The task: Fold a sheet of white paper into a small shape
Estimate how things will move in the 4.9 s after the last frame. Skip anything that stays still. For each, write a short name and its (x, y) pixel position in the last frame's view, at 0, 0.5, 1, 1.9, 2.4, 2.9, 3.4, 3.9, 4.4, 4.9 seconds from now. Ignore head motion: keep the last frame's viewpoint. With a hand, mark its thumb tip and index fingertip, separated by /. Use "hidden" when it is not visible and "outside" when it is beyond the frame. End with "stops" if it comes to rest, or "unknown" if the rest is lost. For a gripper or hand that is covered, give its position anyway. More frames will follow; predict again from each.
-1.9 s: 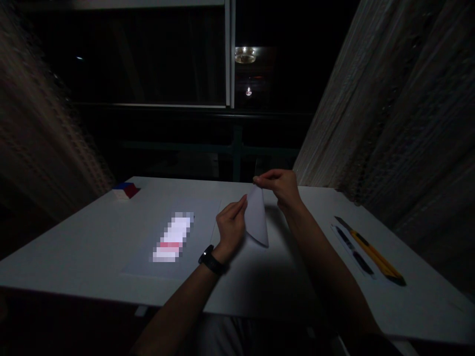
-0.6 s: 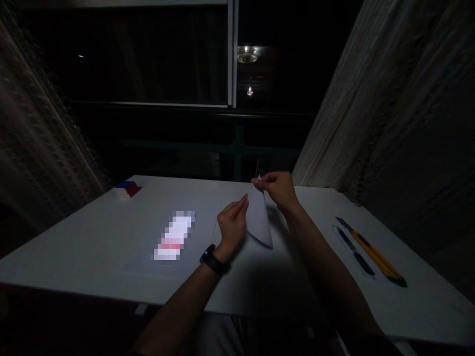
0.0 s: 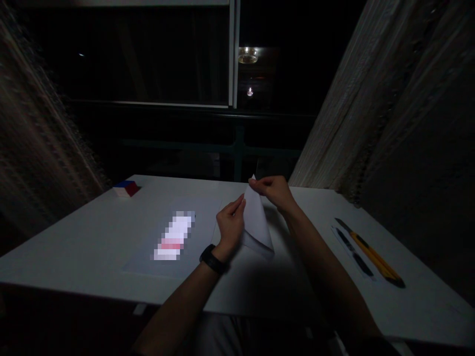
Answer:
folded white paper sheet: (255, 217) (256, 219) (264, 225) (264, 229) (261, 228) (257, 240) (259, 240) (257, 240) (257, 241) (260, 237)
left hand: (245, 203)/(244, 195) (246, 204)/(246, 198) (255, 209)/(254, 204) (256, 208)/(257, 215) (253, 207)/(254, 213) (245, 204)/(248, 205) (250, 205)/(253, 209) (249, 207)/(250, 206) (246, 204)/(251, 204) (235, 197)/(243, 200)
right hand: (251, 182)/(252, 190) (254, 193)/(254, 201) (262, 199)/(265, 207) (264, 207)/(266, 216) (263, 208)/(265, 218) (254, 218)/(260, 229) (254, 217)/(260, 228) (253, 219)/(261, 231) (252, 219)/(258, 230) (256, 215)/(262, 227)

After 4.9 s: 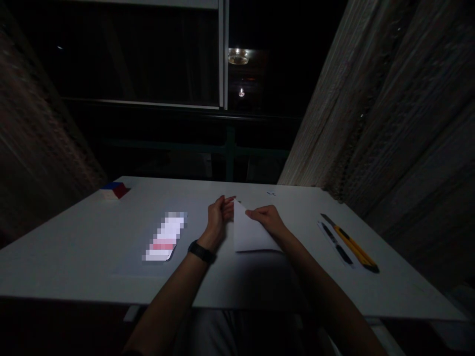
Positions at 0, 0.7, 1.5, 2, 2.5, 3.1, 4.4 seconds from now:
folded white paper sheet: (250, 233) (247, 230) (243, 225) (246, 222) (250, 209) (251, 209) (240, 218)
left hand: (227, 196)/(234, 199) (243, 201)/(245, 205) (240, 202)/(243, 210) (244, 204)/(255, 207) (240, 201)/(241, 196) (241, 206)/(240, 199) (240, 201)/(246, 204)
right hand: (246, 213)/(253, 224) (246, 214)/(248, 223) (246, 215)/(251, 224) (250, 212)/(251, 220) (256, 202)/(256, 212) (258, 201)/(255, 210) (249, 211)/(252, 221)

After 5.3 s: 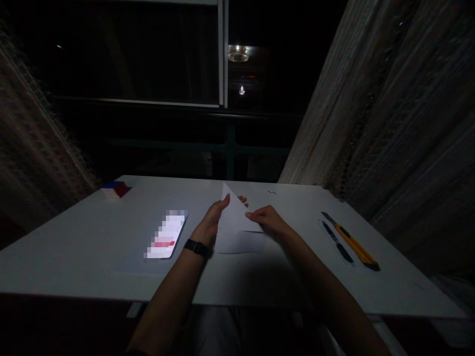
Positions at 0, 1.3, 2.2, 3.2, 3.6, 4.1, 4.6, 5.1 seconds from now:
folded white paper sheet: (235, 219) (234, 223) (238, 227) (252, 219) (251, 217) (249, 237) (252, 239) (257, 241)
left hand: (231, 195)/(241, 198) (225, 195)/(231, 193) (241, 201)/(247, 203) (244, 209)/(246, 200) (243, 205)/(246, 198) (246, 207)/(246, 209) (237, 203)/(237, 201) (244, 206)/(242, 212)
right hand: (247, 215)/(255, 226) (248, 219)/(260, 225) (247, 216)/(250, 223) (255, 206)/(258, 211) (256, 203)/(257, 211) (244, 219)/(250, 226) (248, 222)/(252, 227) (251, 221)/(255, 224)

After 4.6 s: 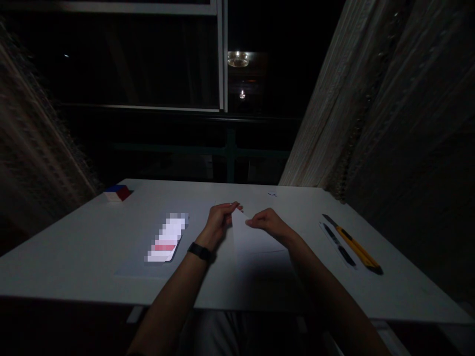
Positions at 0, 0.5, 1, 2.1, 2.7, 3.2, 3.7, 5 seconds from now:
folded white paper sheet: (252, 241) (258, 243) (257, 247) (251, 247) (257, 225) (259, 226) (259, 232) (263, 233)
left hand: (237, 205)/(237, 204) (244, 208)/(242, 214) (247, 209)/(243, 218) (233, 201)/(234, 207) (246, 211)/(245, 205) (249, 212)/(249, 204) (252, 215)/(252, 209) (256, 219)/(255, 209)
right hand: (248, 224)/(252, 229) (252, 223)/(255, 227) (247, 218)/(247, 222) (285, 248)/(285, 254) (262, 211)/(262, 215) (265, 210)/(264, 213) (267, 209)/(267, 212) (263, 213)/(263, 213)

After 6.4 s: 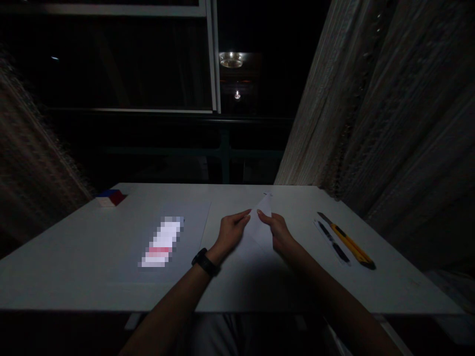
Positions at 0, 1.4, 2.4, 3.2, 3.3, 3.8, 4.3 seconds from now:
folded white paper sheet: (258, 234) (261, 240) (256, 240) (256, 244) (257, 244) (252, 249) (254, 249)
left hand: (250, 218)/(251, 210) (252, 225)/(253, 218) (253, 218)/(250, 218) (252, 221)/(251, 223) (254, 223)/(252, 226) (256, 229)/(252, 232) (257, 232)/(253, 234)
right hand: (257, 214)/(258, 214) (272, 204)/(274, 208) (257, 213)/(258, 218) (256, 213)/(259, 221) (257, 214)/(262, 222) (259, 215)/(266, 220) (261, 211)/(269, 220)

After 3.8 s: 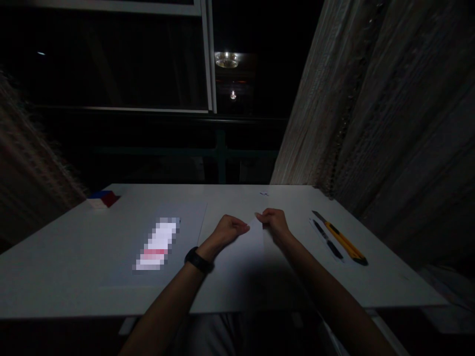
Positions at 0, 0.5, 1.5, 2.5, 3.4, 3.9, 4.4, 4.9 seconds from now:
folded white paper sheet: (249, 248) (250, 249) (245, 242) (247, 237) (248, 237) (248, 238) (244, 236) (243, 236)
left hand: (252, 228)/(248, 232) (254, 231)/(250, 234) (244, 218)/(246, 213) (242, 216)/(242, 212) (243, 218)/(243, 212) (244, 218)/(244, 212) (238, 214)/(239, 209) (240, 214)/(239, 209)
right hand: (255, 214)/(262, 220) (257, 211)/(265, 220) (251, 219)/(252, 222) (251, 217)/(251, 220) (251, 217)/(256, 222) (250, 217)/(254, 223) (247, 215)/(251, 227) (246, 219)/(247, 228)

